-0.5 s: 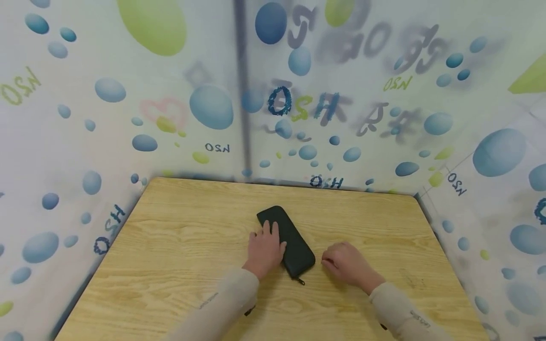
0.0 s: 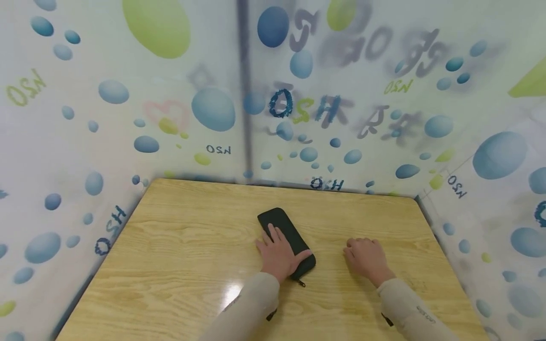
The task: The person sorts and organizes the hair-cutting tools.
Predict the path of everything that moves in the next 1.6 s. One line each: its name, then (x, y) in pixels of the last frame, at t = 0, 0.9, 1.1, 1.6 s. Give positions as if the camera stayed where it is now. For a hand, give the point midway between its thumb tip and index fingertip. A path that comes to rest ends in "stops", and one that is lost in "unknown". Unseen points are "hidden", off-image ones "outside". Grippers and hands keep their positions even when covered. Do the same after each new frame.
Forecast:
left hand: (289, 239) (296, 242) (298, 244) (292, 251)

